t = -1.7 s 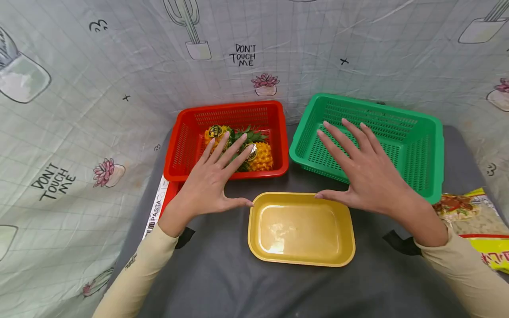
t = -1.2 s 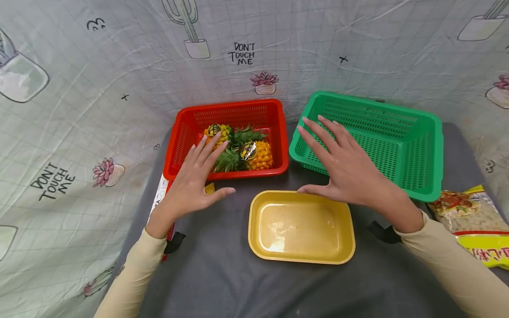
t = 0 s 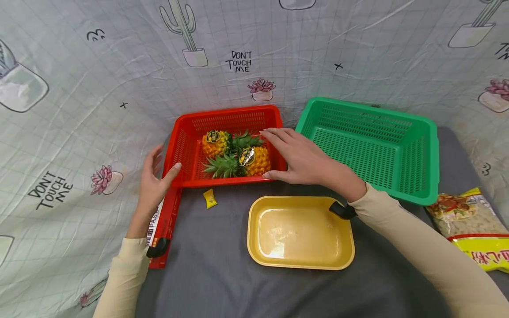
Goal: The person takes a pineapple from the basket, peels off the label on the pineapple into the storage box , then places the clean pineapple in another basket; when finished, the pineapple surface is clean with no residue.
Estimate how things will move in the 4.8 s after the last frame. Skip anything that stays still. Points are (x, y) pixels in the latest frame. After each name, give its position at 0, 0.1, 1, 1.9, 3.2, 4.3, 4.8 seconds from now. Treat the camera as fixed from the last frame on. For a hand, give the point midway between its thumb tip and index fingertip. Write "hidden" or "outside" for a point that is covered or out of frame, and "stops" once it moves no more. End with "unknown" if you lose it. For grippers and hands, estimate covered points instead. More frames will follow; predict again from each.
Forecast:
small pineapple with green crown: (246, 163) (246, 163) (246, 163) (244, 161) (241, 159) (240, 155) (236, 160)
left hand: (168, 155) (167, 155) (171, 161) (174, 165) stops
right hand: (261, 153) (257, 153) (247, 156) (246, 161) (247, 159) (246, 156) (242, 160)

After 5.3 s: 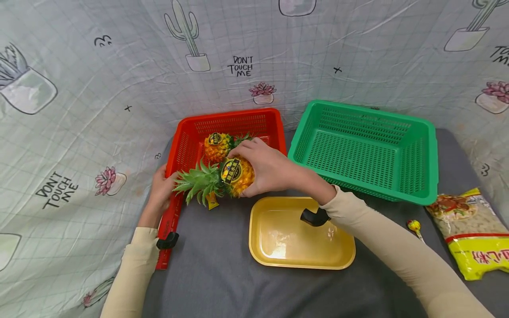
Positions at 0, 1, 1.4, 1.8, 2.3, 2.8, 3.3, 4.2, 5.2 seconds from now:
small pineapple with green crown: (226, 178) (215, 206) (211, 214) (211, 220) (215, 222) stops
left hand: (176, 170) (175, 170) (176, 171) (176, 171) (175, 170) (175, 171) (175, 171) (172, 188) (221, 223)
right hand: (233, 177) (221, 204) (217, 211) (217, 218) (221, 221) stops

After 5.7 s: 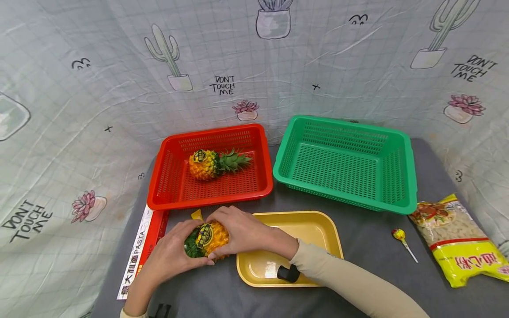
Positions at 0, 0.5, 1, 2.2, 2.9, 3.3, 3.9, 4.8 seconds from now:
round black and yellow label: (204, 235) (204, 235) (204, 236) (206, 233) (224, 230) (234, 228) (249, 233) (255, 241)
right hand: (206, 240) (206, 227) (206, 229) (210, 235) (228, 228) (238, 228) (254, 231) (258, 240)

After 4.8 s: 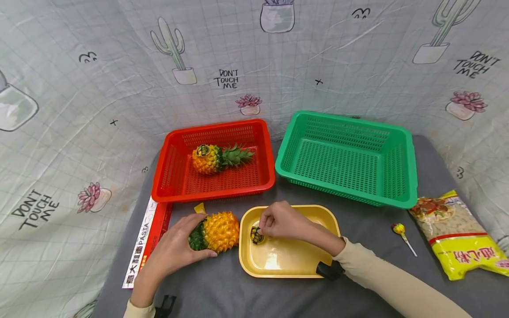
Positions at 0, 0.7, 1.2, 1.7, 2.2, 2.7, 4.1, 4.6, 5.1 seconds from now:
right hand: (260, 234) (262, 233) (265, 233) (265, 233) (265, 230) (244, 229) (219, 227) (216, 229) (216, 233)

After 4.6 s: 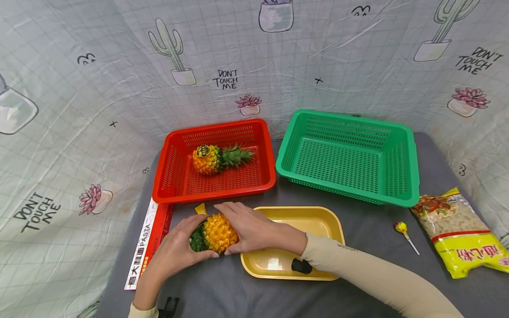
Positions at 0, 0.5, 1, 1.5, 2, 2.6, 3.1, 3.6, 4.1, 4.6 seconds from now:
left hand: (210, 236) (211, 236) (210, 236) (206, 228) (156, 196) (150, 185) (159, 186) stops

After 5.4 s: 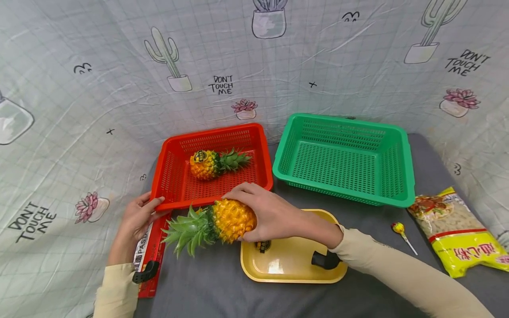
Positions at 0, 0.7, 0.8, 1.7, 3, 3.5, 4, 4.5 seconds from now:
small pineapple with green crown: (221, 223) (249, 193) (253, 189) (286, 162) (330, 139) (340, 138) (340, 142) (338, 147)
right hand: (230, 219) (257, 192) (261, 188) (293, 161) (337, 137) (348, 135) (348, 139) (344, 144)

